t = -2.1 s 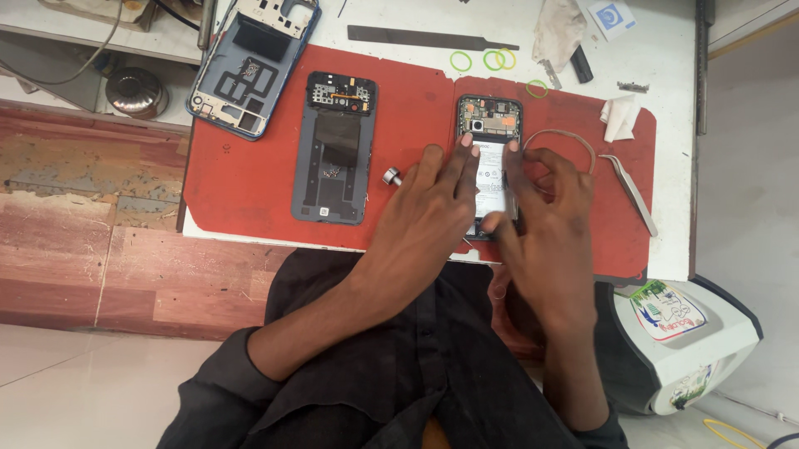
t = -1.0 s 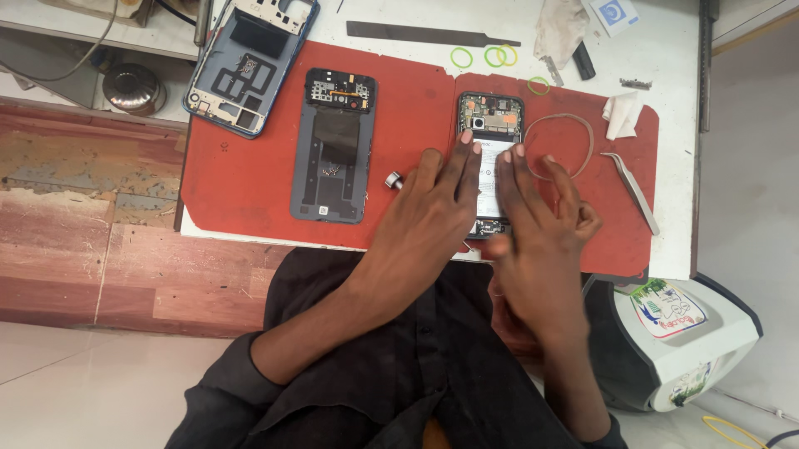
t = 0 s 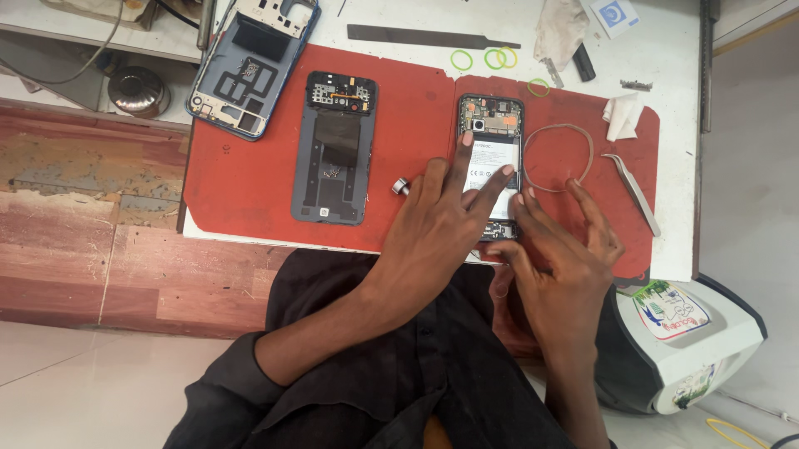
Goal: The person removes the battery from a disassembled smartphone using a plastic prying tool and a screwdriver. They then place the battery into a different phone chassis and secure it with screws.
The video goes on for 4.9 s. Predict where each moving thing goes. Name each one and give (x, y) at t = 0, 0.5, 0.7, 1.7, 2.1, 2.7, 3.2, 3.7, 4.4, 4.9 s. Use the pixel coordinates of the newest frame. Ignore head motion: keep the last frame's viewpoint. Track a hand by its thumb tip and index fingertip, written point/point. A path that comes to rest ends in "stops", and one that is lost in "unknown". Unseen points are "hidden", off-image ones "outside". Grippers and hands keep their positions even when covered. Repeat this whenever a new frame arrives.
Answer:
silver precision screwdriver: (402, 188) (406, 189) (406, 190) (377, 197) (371, 197) (374, 191) (484, 277) (557, 193) (548, 152) (528, 154)
left hand: (454, 214)/(503, 162) (462, 212)/(506, 163) (465, 209)/(504, 162) (451, 210)/(460, 160) (456, 205)/(453, 147) (453, 201)/(458, 150) (469, 262)/(520, 184) (500, 221)/(495, 191) (490, 223)/(495, 180) (480, 218)/(491, 166)
right hand: (490, 245)/(515, 202) (495, 246)/(522, 197) (490, 249)/(519, 188) (460, 241)/(501, 171) (509, 228)/(541, 149) (479, 225)/(490, 162) (481, 260)/(490, 224) (559, 191)/(570, 171) (532, 173)/(550, 154) (499, 197)/(516, 173)

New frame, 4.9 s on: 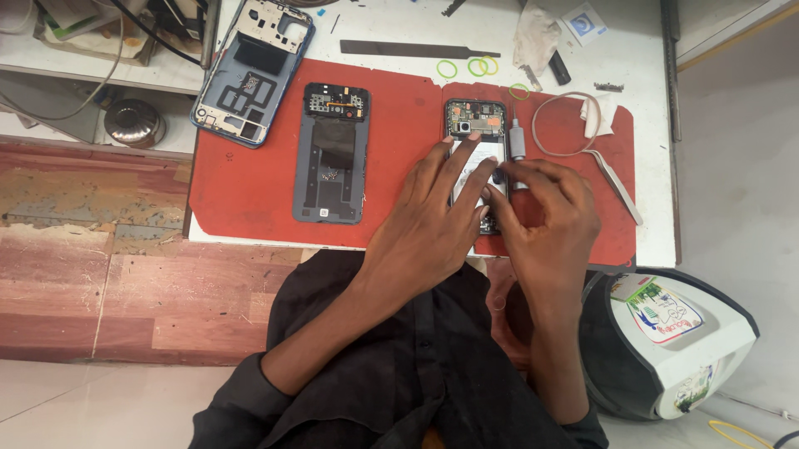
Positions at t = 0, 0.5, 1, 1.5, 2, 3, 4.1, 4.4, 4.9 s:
silver precision screwdriver: (517, 148) (517, 148) (517, 148) (520, 149) (524, 167) (568, 179) (536, 186) stops
open smartphone with white battery: (476, 166) (479, 163) (477, 157) (480, 160) (479, 155) (480, 147) (475, 147) stops
left hand: (480, 212)/(487, 160) (483, 242)/(494, 180) (477, 231)/(485, 197) (476, 233)/(479, 198) (474, 230)/(477, 193) (475, 221)/(478, 186) (466, 224)/(484, 185) (468, 223)/(481, 184) (476, 217)/(477, 185)
right hand: (497, 192)/(511, 168) (529, 188)/(535, 163) (586, 183)/(613, 166) (513, 184)/(528, 147) (530, 213)/(527, 193) (543, 184)/(613, 134) (558, 183)/(558, 150) (571, 194)/(577, 150) (524, 194)/(565, 160)

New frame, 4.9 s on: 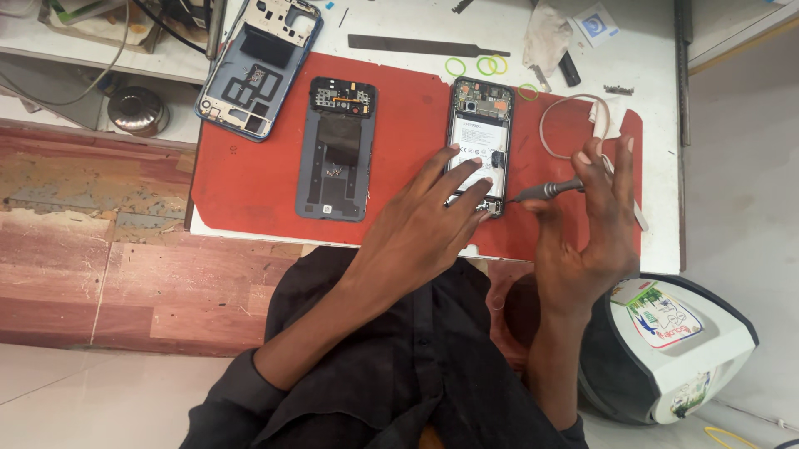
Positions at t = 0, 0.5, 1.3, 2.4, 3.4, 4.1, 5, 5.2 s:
silver precision screwdriver: (548, 191) (552, 187) (559, 191) (542, 197) (543, 202) (554, 189) (518, 190) (521, 189)
left hand: (483, 217)/(485, 185) (500, 215)/(499, 189) (364, 182)/(355, 178) (385, 189)/(382, 180) (496, 226)/(496, 204) (418, 194)/(411, 183) (355, 176)/(342, 180) (373, 184)/(357, 186)
right hand: (532, 195)/(575, 162) (553, 199)/(594, 157) (555, 194)/(608, 155) (557, 211)/(573, 165) (574, 196)/(579, 161) (544, 190)/(600, 155) (533, 189)/(531, 160) (535, 186)/(545, 156)

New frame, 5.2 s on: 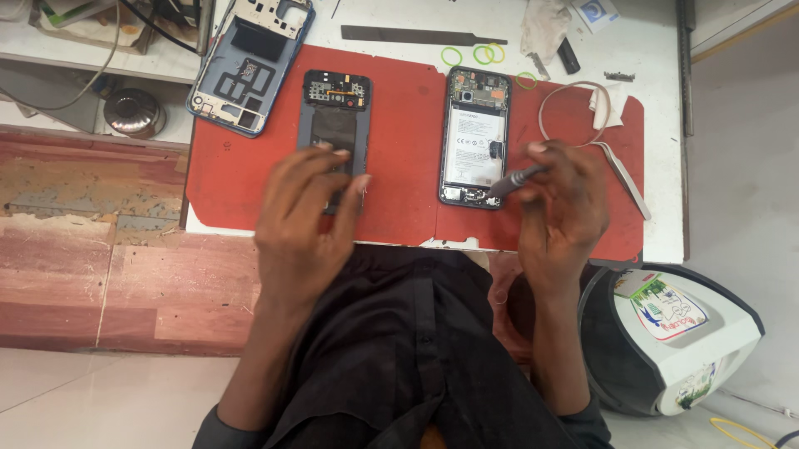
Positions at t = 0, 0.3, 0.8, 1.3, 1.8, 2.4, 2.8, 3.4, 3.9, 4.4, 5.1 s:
silver precision screwdriver: (514, 181) (519, 192) (512, 192) (525, 191) (518, 182) (490, 181) (504, 183) (500, 184) (519, 174) (497, 183) (513, 179)
left hand: (362, 181)/(346, 183) (448, 211)/(444, 194) (477, 218)/(474, 183) (472, 213)/(472, 192) (363, 177)/(349, 174) (344, 176)/(333, 170) (452, 211)/(443, 189) (464, 214)/(460, 190) (458, 213)/(454, 194) stops
right hand: (529, 178)/(537, 147) (535, 191)/(545, 159) (542, 190)/(543, 151) (519, 193)/(571, 157) (518, 186)/(557, 148) (520, 174)/(502, 141) (501, 194)/(531, 153) (502, 188)/(526, 141) (519, 177)/(557, 135) (523, 190)/(522, 147) (507, 181)/(553, 143)

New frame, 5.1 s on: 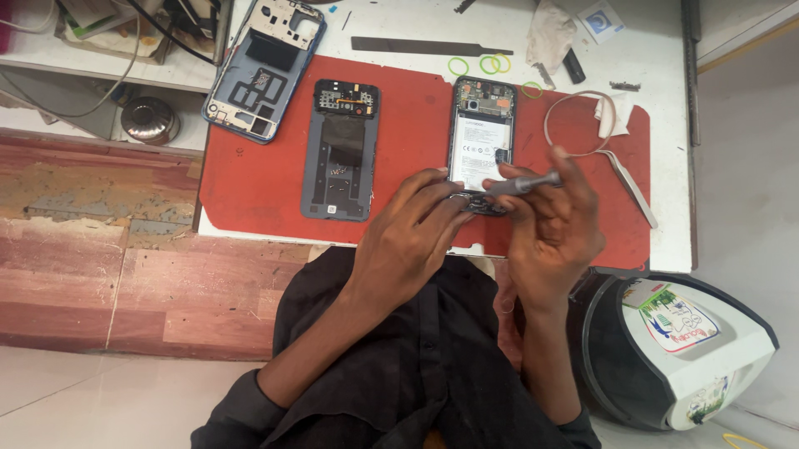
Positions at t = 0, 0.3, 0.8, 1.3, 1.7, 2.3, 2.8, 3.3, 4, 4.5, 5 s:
silver precision screwdriver: (519, 186) (523, 187) (525, 187) (523, 183) (515, 183) (493, 179) (506, 177) (507, 182) (564, 168) (555, 162) (574, 167)
left hand: (465, 217)/(461, 197) (464, 218)/(460, 198) (466, 219)/(460, 197) (385, 186)/(370, 181) (360, 175)/(350, 171) (362, 180)/(358, 170) (469, 215)/(464, 182) (470, 218)/(463, 183) (415, 206)/(409, 196) (361, 183)/(351, 173) (493, 221)/(485, 204)
right hand: (513, 188)/(559, 151) (512, 192)/(563, 146) (510, 194)/(569, 150) (510, 188)/(566, 152) (503, 185)/(552, 149) (506, 185)/(501, 149) (540, 182)/(536, 134) (544, 188)/(540, 140) (566, 169)/(627, 140) (557, 162)/(609, 128) (577, 159)/(627, 132)

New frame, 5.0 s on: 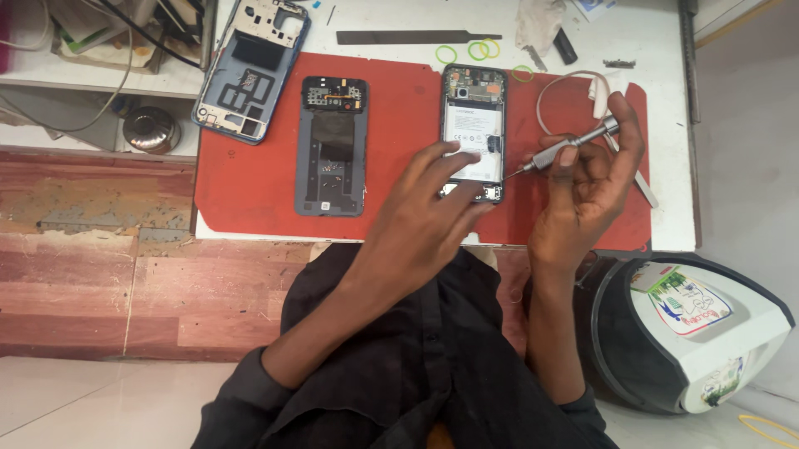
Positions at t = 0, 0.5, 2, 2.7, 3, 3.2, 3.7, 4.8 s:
silver precision screwdriver: (563, 150) (574, 150) (557, 150) (531, 142) (529, 146) (528, 149) stops
left hand: (482, 210)/(473, 193) (497, 206)/(504, 178) (494, 208)/(488, 167) (493, 209)/(489, 178) (495, 213)/(494, 182) (496, 213)/(494, 184) (498, 212)/(494, 188) (485, 202)/(481, 187)
right hand: (565, 141)/(615, 111) (579, 145)/(635, 116) (555, 145)/(596, 112) (531, 131)/(545, 91) (526, 132)/(538, 105) (523, 134)/(533, 108) (522, 137)/(533, 108) (521, 145)/(541, 104)

